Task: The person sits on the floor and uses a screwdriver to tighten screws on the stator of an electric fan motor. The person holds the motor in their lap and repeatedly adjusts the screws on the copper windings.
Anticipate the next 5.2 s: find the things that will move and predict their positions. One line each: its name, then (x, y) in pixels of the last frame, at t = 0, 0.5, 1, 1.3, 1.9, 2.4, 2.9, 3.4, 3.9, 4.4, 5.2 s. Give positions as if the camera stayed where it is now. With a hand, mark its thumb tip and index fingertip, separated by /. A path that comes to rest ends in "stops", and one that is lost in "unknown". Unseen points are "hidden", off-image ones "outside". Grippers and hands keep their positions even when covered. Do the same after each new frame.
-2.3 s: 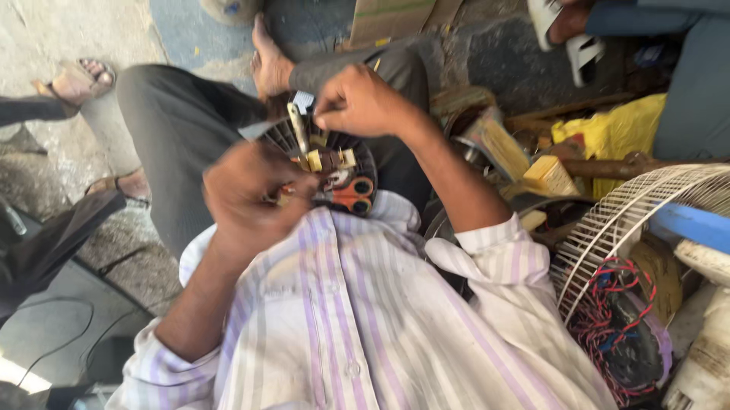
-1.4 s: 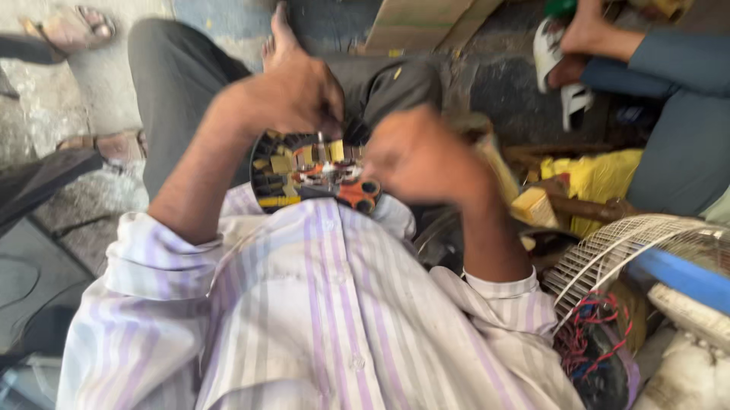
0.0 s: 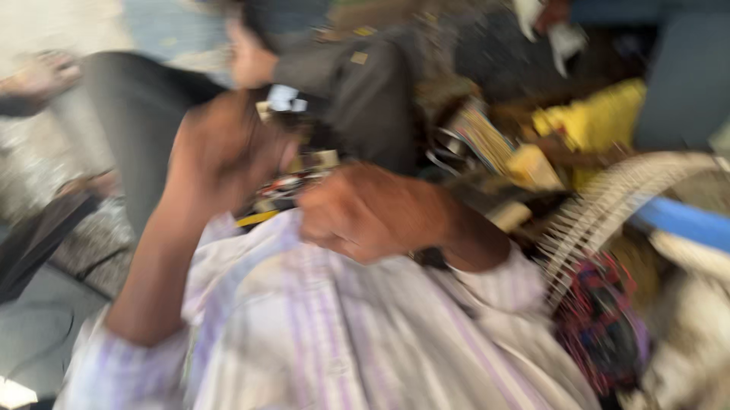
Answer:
left hand: (289, 172)/(283, 159) (272, 195)/(262, 184) (304, 179)/(304, 155) (312, 169)/(314, 153) (308, 161)/(309, 142) (298, 151)/(300, 130) (302, 142)/(305, 119) (256, 113)/(250, 110) (288, 129)/(268, 131) (275, 163)/(277, 150) (287, 187)/(279, 192)
right hand: (316, 213)/(326, 203) (270, 125)/(276, 116) (284, 111)/(285, 105) (286, 117)/(287, 112) (287, 118)/(287, 114) (288, 115)/(289, 112) (286, 117)/(288, 113) (296, 110)/(301, 107) (340, 104)/(348, 102) (315, 213)/(316, 208) (292, 150)/(294, 141)

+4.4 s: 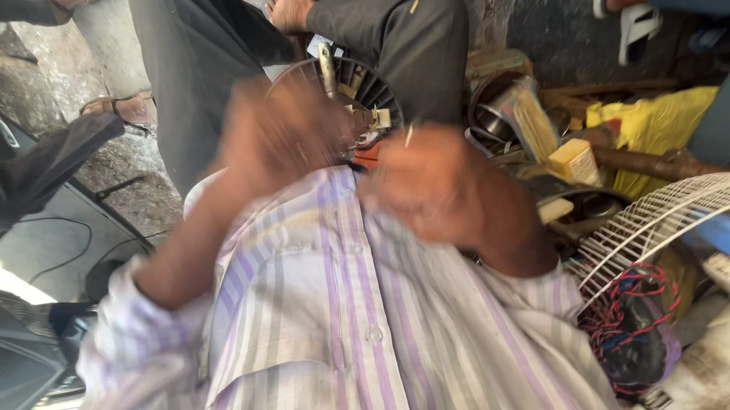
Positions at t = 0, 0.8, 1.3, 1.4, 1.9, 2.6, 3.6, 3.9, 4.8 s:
thin copper wire: hidden hidden hidden hidden hidden (404, 83) (397, 41) (395, 29) hidden
left hand: (336, 124)/(342, 110) (342, 153)/(334, 157) (347, 137)/(347, 127) (350, 166)/(355, 156) (354, 119)/(355, 113) (354, 160)/(366, 139) (340, 152)/(345, 150) (365, 66)/(345, 59) (368, 76)/(349, 68)
right hand: (372, 188)/(374, 183) (357, 113)/(361, 103) (383, 181)/(382, 175) (372, 122)/(371, 112) (375, 180)/(381, 174) (410, 55)/(413, 46) (395, 76)/(407, 72) (437, 23)/(443, 30) (387, 123)/(396, 114)

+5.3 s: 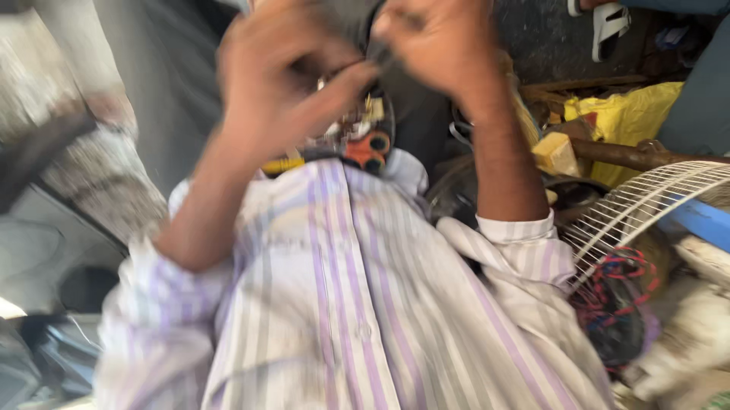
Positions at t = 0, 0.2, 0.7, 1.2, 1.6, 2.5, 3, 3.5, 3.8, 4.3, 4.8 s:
left hand: (353, 87)/(329, 84) (356, 70)/(342, 57) (364, 64)/(347, 61) (352, 94)/(335, 95) (359, 149)/(353, 146) (373, 82)/(346, 71) (345, 119)/(329, 122) (340, 146)/(333, 142) (352, 87)/(333, 81) (354, 71)/(331, 70) (335, 150)/(329, 149)
right hand: (380, 39)/(385, 29) (374, 154)/(381, 150) (387, 102)/(391, 101) (375, 41)/(379, 33) (357, 127)/(366, 119) (372, 52)/(374, 46) (349, 73)/(353, 65) (358, 130)/(367, 123) (383, 69)/(398, 62) (358, 43)/(366, 36) (340, 84)/(354, 71)

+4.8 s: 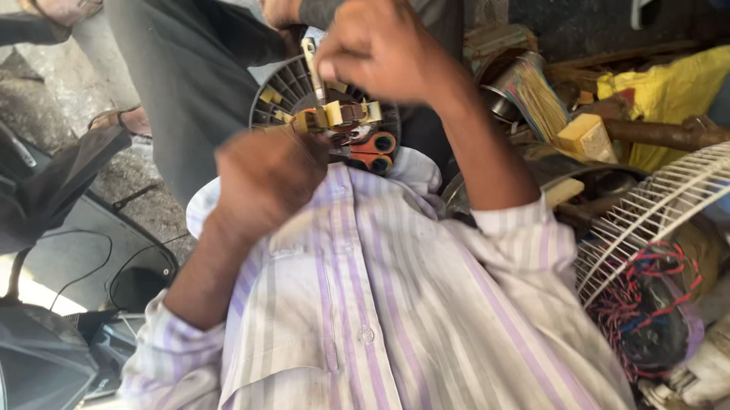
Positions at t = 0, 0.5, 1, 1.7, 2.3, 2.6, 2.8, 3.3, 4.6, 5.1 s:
left hand: (331, 153)/(324, 152) (335, 153)/(340, 148) (326, 88)/(339, 79) (368, 120)/(378, 103) (335, 85)/(333, 70) (343, 170)/(335, 165) (349, 138)/(341, 128) (328, 161)/(320, 162) (343, 155)/(337, 153) (349, 145)/(346, 134)
right hand: (333, 88)/(346, 74) (370, 167)/(375, 163) (377, 161)/(379, 161) (438, 31)/(436, 34) (380, 155)/(380, 158) (369, 172)/(368, 163) (337, 72)/(342, 59) (358, 139)/(359, 134) (348, 102)/(349, 92) (373, 168)/(378, 159)

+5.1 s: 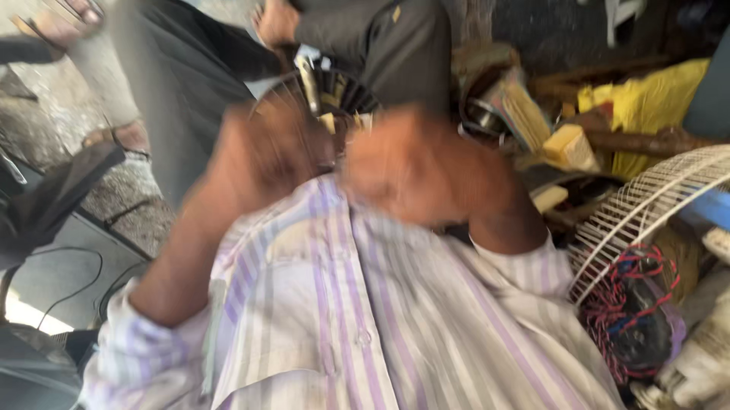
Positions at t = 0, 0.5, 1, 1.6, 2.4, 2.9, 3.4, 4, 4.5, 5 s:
left hand: (330, 150)/(327, 140) (322, 48)/(318, 32) (317, 163)/(315, 156) (344, 162)/(335, 154) (333, 167)/(316, 166) (352, 172)/(351, 147) (320, 170)/(311, 160) (337, 162)/(328, 155) (202, 188)/(145, 167) outside
right hand: (354, 171)/(359, 163) (369, 149)/(374, 144) (329, 105)/(333, 92) (352, 172)/(353, 161) (341, 101)/(343, 91) (361, 83)/(370, 70) (332, 59)/(340, 50) (324, 50)/(333, 42) outside (350, 20)/outside

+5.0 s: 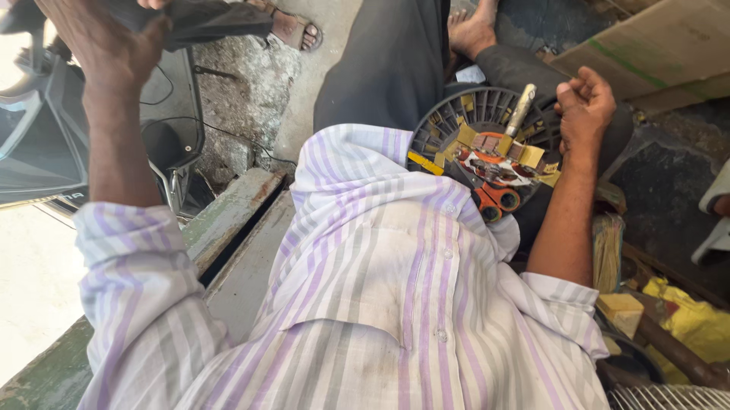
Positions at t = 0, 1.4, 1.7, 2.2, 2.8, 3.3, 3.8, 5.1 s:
left hand: (146, 24)/outside (675, 217)/outside (486, 52)/(507, 14) (431, 36)/(434, 13) (517, 176)/(542, 163) (546, 126)/(544, 111) (546, 131)/(547, 122) (592, 115)/(586, 103)
right hand: (553, 88)/(573, 70) outside outside outside (552, 134)/(529, 116) (573, 115)/(575, 106) (545, 188)/(557, 193) (557, 182)/(557, 181)

